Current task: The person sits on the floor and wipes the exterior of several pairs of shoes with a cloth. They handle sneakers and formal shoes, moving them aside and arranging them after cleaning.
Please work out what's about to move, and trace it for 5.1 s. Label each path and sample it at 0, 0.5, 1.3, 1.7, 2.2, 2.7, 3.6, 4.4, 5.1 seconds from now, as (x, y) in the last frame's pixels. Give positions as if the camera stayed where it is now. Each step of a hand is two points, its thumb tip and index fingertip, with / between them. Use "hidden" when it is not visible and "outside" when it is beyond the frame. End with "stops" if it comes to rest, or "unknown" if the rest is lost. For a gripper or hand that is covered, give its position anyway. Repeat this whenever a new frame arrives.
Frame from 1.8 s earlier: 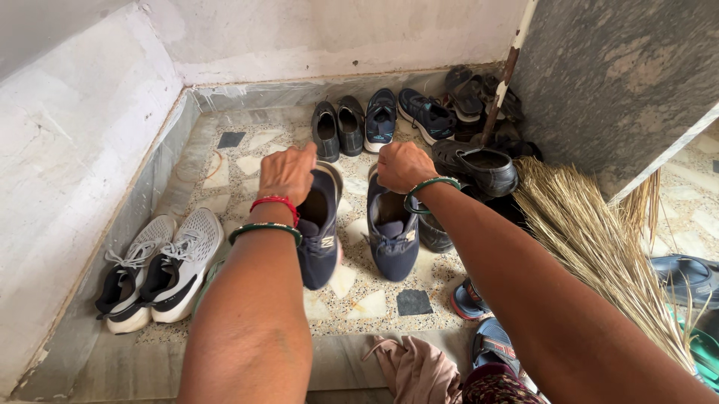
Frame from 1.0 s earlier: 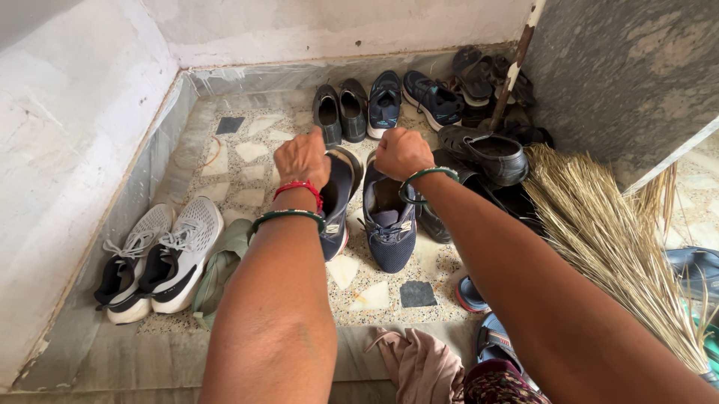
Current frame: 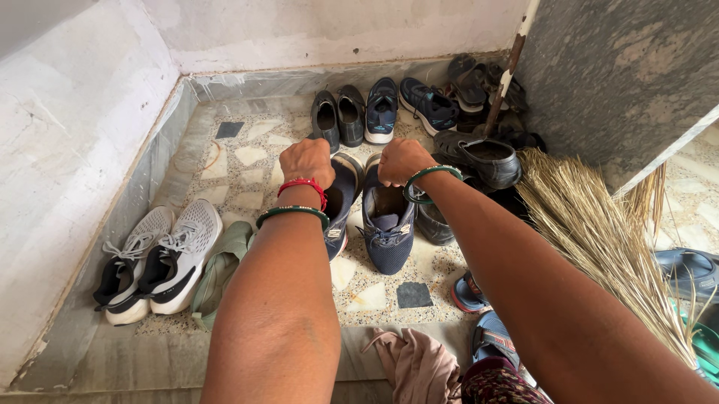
navy sneaker: (339, 208) (340, 207) (340, 208) (339, 208) (340, 208) (340, 208) (341, 208) (383, 200) (342, 175)
navy sneaker: (388, 221) (388, 220) (388, 221) (389, 221) (390, 221) (390, 221) (390, 221) (422, 232) (351, 220)
left hand: (321, 170)/(321, 163) (322, 170)/(323, 163) (324, 172)/(321, 165) (321, 172)/(319, 165) (324, 173)/(323, 168) (325, 173)/(323, 166) (325, 172)/(324, 166) (373, 179)/(380, 177) (339, 141)/(346, 136)
right hand: (388, 179)/(389, 182) (389, 179)/(388, 181) (392, 183)/(389, 181) (394, 182)/(391, 181) (395, 183)/(391, 182) (395, 183)/(390, 181) (396, 183)/(392, 182) (442, 205)/(442, 202) (371, 168)/(380, 162)

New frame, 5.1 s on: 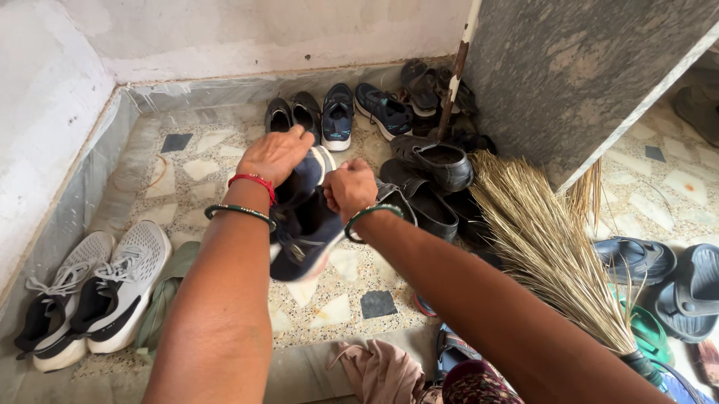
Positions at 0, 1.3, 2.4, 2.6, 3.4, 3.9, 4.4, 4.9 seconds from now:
navy sneaker: (298, 185) (297, 268) (306, 278) (304, 282) (303, 279) (309, 279) (299, 277) (302, 271)
navy sneaker: (308, 233) (315, 218) (316, 223) (328, 233) (342, 247) stops
left hand: (292, 151)/(299, 145) (272, 234)/(272, 229) (282, 233)/(283, 229) (278, 228)/(278, 222) (323, 277)/(319, 276) (332, 300)/(338, 314) (335, 301)/(338, 307) (337, 300)/(336, 299)
right hand: (326, 177)/(335, 171) (360, 241)/(366, 239) (354, 244)/(366, 235) (367, 253)/(376, 246) (400, 275)/(406, 273) (373, 279)/(377, 285) (366, 282)/(373, 289) (370, 274)/(377, 272)

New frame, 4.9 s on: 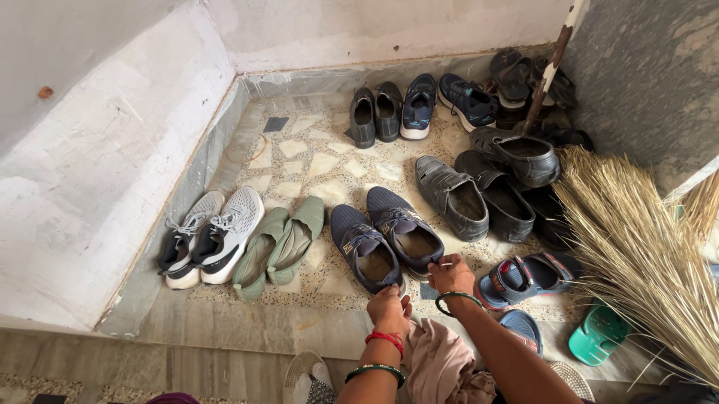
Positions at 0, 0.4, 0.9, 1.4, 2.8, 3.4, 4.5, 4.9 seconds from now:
navy sneaker: (364, 248) (358, 249) (365, 242) (357, 213) (247, 124) stops
navy sneaker: (404, 229) (401, 237) (406, 228) (411, 233) (274, 120) stops
black lace-up formal shoe: (363, 118) (363, 118) (363, 118) (363, 118) (363, 118) (363, 118) (381, 233) (355, 241)
black lace-up formal shoe: (388, 111) (388, 111) (388, 111) (388, 111) (388, 111) (388, 111) (417, 212) (390, 211)
left hand: (396, 285)/(395, 285) (381, 276)/(384, 282) (384, 255)/(380, 257) (341, 189)/(337, 191) (280, 149)/(289, 161) (293, 142)/(304, 148) (406, 164)/(392, 175) (419, 226)/(417, 227)
right hand: (430, 265)/(438, 264) (427, 268)/(431, 266) (418, 265)/(426, 267) (412, 204)/(419, 205) (341, 187)/(365, 166) (361, 193)/(362, 164) (418, 275)/(415, 257) (434, 266)/(418, 247)

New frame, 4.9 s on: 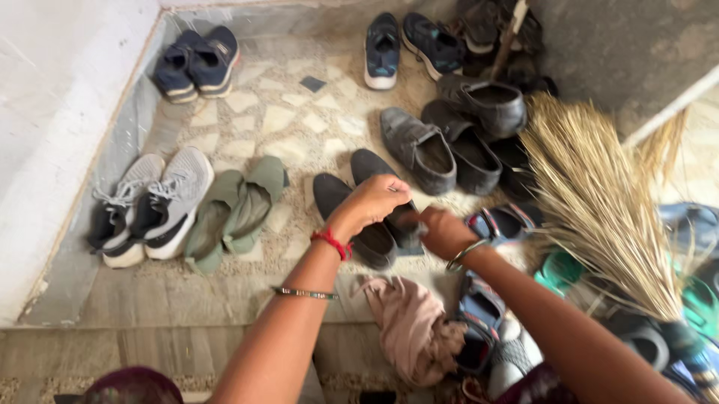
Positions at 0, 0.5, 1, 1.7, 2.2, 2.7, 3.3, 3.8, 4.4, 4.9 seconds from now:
black lace-up formal shoe: (343, 213) (369, 210) (369, 210) (369, 210) (369, 210) (369, 210) (363, 229) (351, 221) (345, 196) (344, 205)
black lace-up formal shoe: (380, 180) (398, 191) (398, 191) (398, 191) (398, 191) (398, 191) (418, 224) (402, 275) (394, 252) (394, 252)
pale pink cloth: (410, 328) (416, 296) (333, 226) (359, 165) (356, 165) (469, 226) (484, 211) (475, 238) (480, 241) (490, 232)
left hand: (410, 196)/(406, 197) (444, 321)/(435, 270) (320, 208)/(302, 189) (361, 168)/(359, 138) (390, 168)/(401, 150) (492, 230)/(491, 207) (436, 281)/(419, 269) (370, 304)/(357, 283) (345, 260)/(334, 237) (350, 255)/(319, 238)
right hand: (423, 237)/(405, 218) (432, 270)/(424, 255) (436, 249)/(432, 234) (438, 250)/(435, 235) (441, 225)/(436, 214) (504, 206)/(532, 199) (498, 205)/(524, 167) (486, 212)/(505, 183) (497, 231)/(511, 204) (500, 224)/(524, 195)

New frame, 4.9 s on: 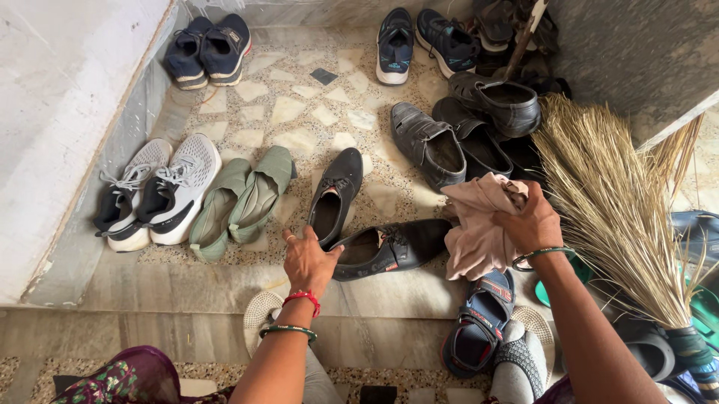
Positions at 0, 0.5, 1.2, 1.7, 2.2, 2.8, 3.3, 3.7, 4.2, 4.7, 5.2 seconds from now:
black lace-up formal shoe: (335, 196) (337, 184) (402, 135) (404, 242) stops
black lace-up formal shoe: (390, 248) (390, 248) (377, 187) (359, 271) stops
pale pink cloth: (483, 224) (482, 221) (440, 173) (426, 300) (410, 358) stops
small reddish brush: hidden hidden hidden outside outside outside outside outside outside (515, 232) (448, 221)
left hand: (341, 248)/(310, 231) (324, 232)/(315, 221) (359, 143)/(376, 119) (408, 213)/(406, 200) outside outside outside outside (572, 212)/(572, 186) (362, 234)/(361, 224) (354, 233)/(356, 222)
right hand: (493, 216)/(517, 187) (491, 215)/(517, 182) (446, 202)/(464, 166) (410, 267)/(418, 236) outside outside outside outside outside (530, 216)/(540, 214) (486, 201)/(483, 199)

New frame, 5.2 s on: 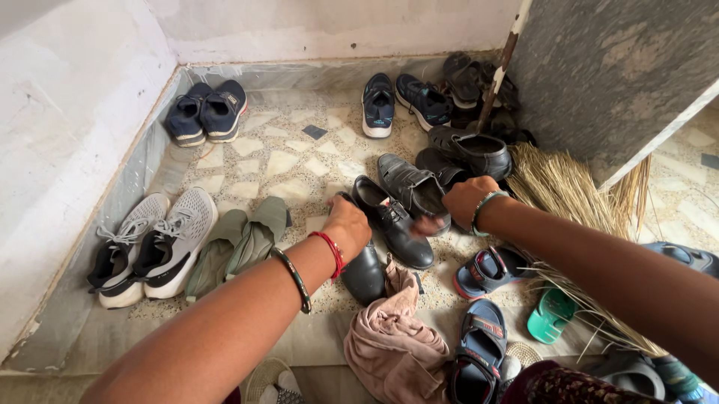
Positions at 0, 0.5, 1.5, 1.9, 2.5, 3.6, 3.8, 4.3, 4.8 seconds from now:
small reddish brush: (430, 223) (389, 201) (366, 236) (377, 267) (391, 260) (416, 185) (432, 238) (392, 198) (383, 198)
left hand: (350, 243)/(351, 234) (350, 288)/(355, 277) (353, 369)/(356, 361) (368, 319)/(386, 303) (338, 329)/(348, 322) (336, 269)/(335, 266) (334, 271)/(333, 267) (323, 261)/(324, 257) (306, 255)/(309, 251)
right hand: (463, 210)/(461, 210) (426, 201)/(430, 194) (401, 243)/(410, 235) (419, 248)/(419, 246) (437, 245)/(427, 241) (461, 180)/(462, 178) (454, 198)/(458, 195) (430, 174)/(441, 177) (427, 165)/(438, 182)

